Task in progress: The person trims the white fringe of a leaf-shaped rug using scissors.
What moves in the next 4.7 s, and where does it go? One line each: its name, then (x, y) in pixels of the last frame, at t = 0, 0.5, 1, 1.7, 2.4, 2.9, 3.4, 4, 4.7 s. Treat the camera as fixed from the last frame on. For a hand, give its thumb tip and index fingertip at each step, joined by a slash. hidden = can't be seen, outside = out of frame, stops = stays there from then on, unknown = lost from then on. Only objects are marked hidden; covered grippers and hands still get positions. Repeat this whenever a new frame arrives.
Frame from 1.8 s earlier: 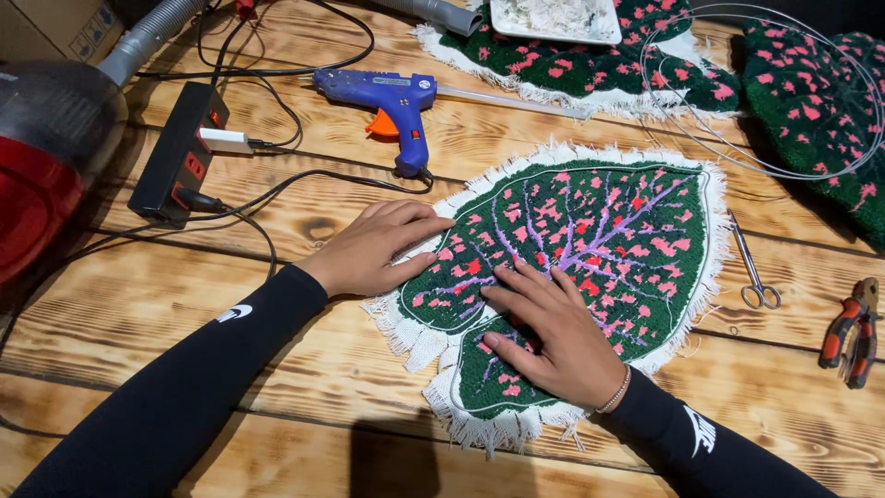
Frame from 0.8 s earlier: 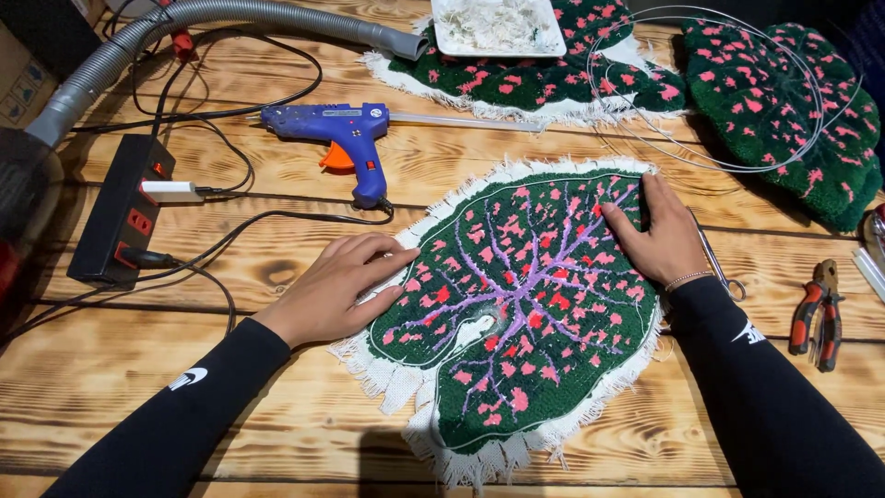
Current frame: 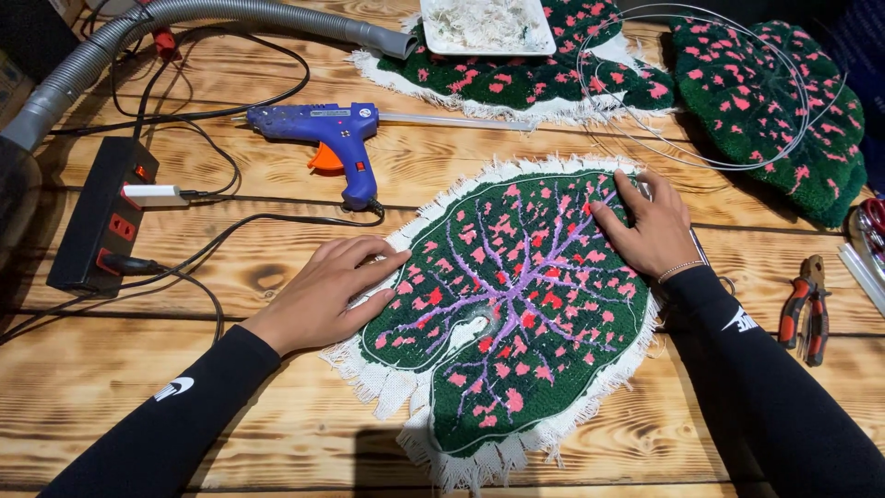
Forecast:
left hand: (391, 300)/(407, 257) (391, 299)/(406, 256) (388, 296)/(398, 253) (389, 297)/(395, 257) (436, 335)/(394, 307) (420, 362)/(378, 267) (362, 347)/(363, 251) (370, 348)/(381, 289) (458, 350)/(391, 275)
right hand: (596, 211)/(617, 175) (596, 209)/(603, 174) (565, 217)/(586, 173) (564, 219)/(576, 173) (566, 216)/(571, 170) (564, 216)/(568, 171) stops

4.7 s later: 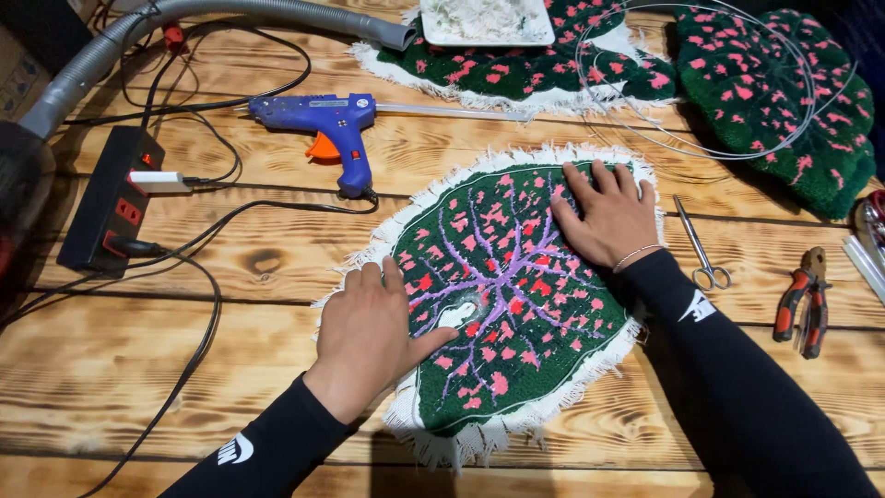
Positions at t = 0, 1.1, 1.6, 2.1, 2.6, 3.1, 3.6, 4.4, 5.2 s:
green leaf-shaped rug with purple veins and white fringe: (498, 288) (499, 290) (499, 290) (500, 289) (503, 286) (519, 281) (518, 279) (508, 273) (516, 270)
thin wire bent into a leaf outline: (501, 285) (502, 288) (502, 288) (503, 287) (506, 283) (521, 278) (520, 276) (511, 270) (518, 268)
left hand: (453, 337)/(388, 263) (450, 340)/(388, 275) (452, 341)/(389, 279) (451, 339)/(389, 279) (456, 335)/(391, 278) (454, 334)/(390, 275) (447, 340)/(390, 261) (436, 341)/(394, 268) (416, 331)/(396, 268)
right hand: (555, 204)/(570, 164) (550, 207)/(566, 165) (550, 209)/(566, 166) (550, 209)/(565, 166) (554, 203)/(573, 159) (445, 301)/(437, 226) (415, 319)/(400, 246) (459, 338)/(443, 258) (487, 379)/(466, 289)

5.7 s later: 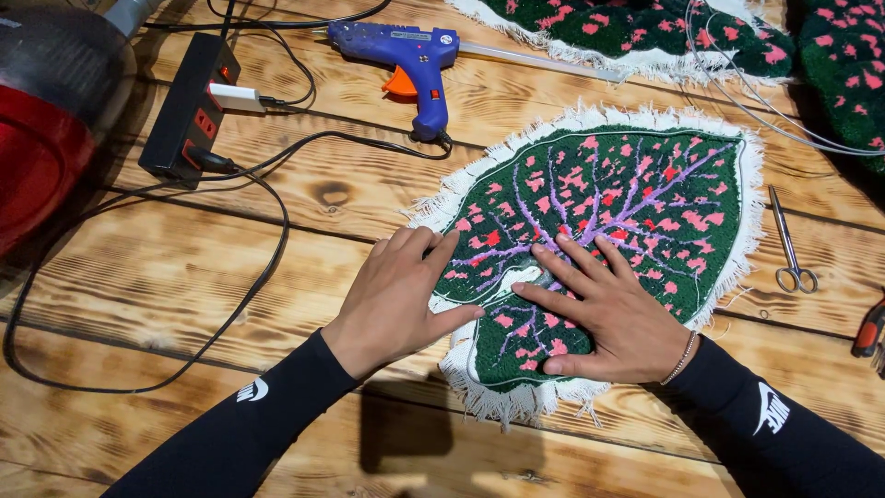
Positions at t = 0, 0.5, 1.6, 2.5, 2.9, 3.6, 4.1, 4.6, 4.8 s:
left hand: (478, 315)/(458, 227) (479, 320)/(457, 227) (477, 304)/(455, 231) (519, 277)/(458, 244) (516, 280)/(455, 245) (543, 267)/(464, 228) (536, 268)/(473, 232) (522, 264)/(463, 234) (495, 261)/(454, 232)
right hand: (541, 371)/(516, 286) (551, 404)/(519, 282) (546, 390)/(520, 280) (511, 377)/(513, 325) (487, 395)/(476, 369) (460, 369)/(479, 355) (458, 363)/(475, 313) (517, 308)/(518, 274) (522, 309)/(518, 277)

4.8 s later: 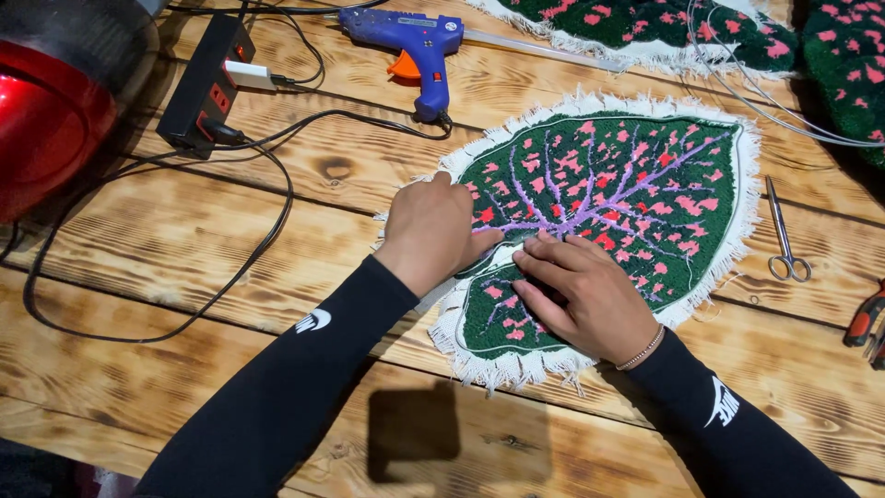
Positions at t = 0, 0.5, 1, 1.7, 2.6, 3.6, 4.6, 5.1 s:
left hand: (497, 244)/(457, 215) (473, 322)/(445, 319) (437, 339)/(447, 325) (441, 346)/(449, 330) (455, 357)/(470, 338) (458, 342)/(455, 328) (445, 300)/(448, 269) (476, 333)/(470, 284)
right hand: (521, 290)/(518, 259) (517, 293)/(507, 256) (511, 307)/(496, 262) (506, 324)/(481, 275) (501, 326)/(479, 277) (494, 346)/(482, 267) (495, 351)/(483, 268) (492, 361)/(500, 249)

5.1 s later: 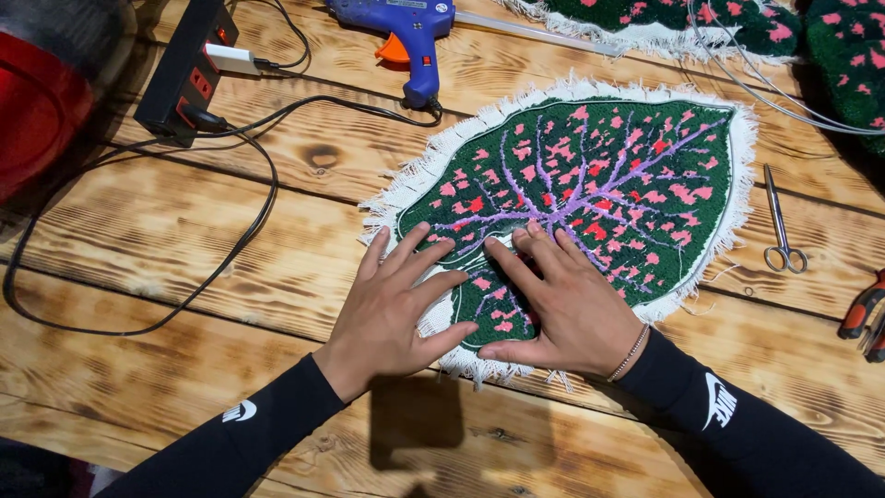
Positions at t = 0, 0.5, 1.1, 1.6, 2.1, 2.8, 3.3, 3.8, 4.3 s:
green leaf-shaped rug with purple veins and white fringe: (561, 216) (563, 216) (570, 220) (574, 223) (572, 225) (570, 226) (565, 231) (553, 241) (557, 235)
thin wire bent into a leaf outline: (564, 213) (566, 214) (572, 217) (577, 220) (575, 222) (573, 224) (569, 229) (557, 239) (561, 233)
left hand: (467, 328)/(461, 279) (461, 324)/(454, 254) (460, 316)/(452, 248) (544, 291)/(546, 222) (558, 309)/(543, 218) (565, 343)/(551, 224) (559, 351)/(547, 228) (559, 358)/(548, 230) (564, 359)/(550, 230)
right hand: (483, 357)/(492, 242) (492, 359)/(506, 238) (555, 314)/(556, 220) (648, 327)/(641, 294) (700, 308)/(703, 286) (723, 287)/(719, 258) (768, 204)/(760, 125) (761, 207)/(693, 86) (738, 119)/(711, 99)

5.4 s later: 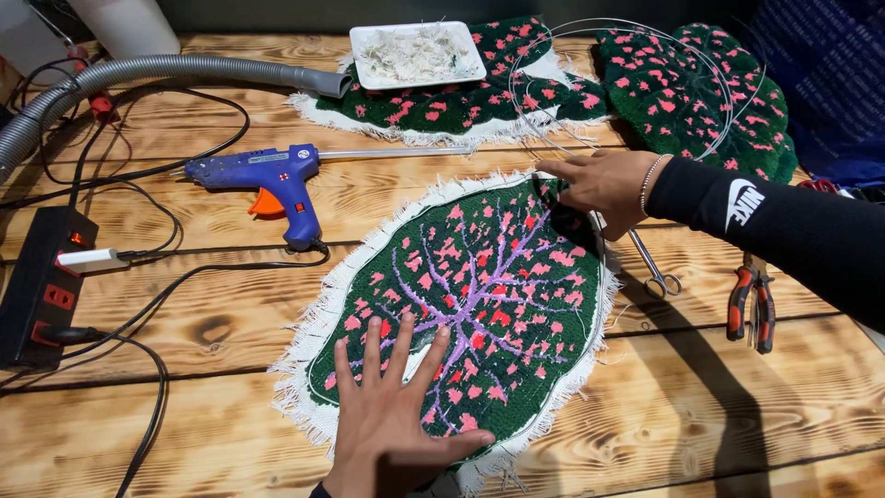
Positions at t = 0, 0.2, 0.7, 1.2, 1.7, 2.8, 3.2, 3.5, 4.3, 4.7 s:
right hand: (616, 238)/(573, 203) (615, 241)/(539, 191) (608, 229)/(522, 171) (598, 219)/(526, 174) (592, 216)/(520, 173) (586, 204)/(575, 169) (581, 208)/(568, 172) stops

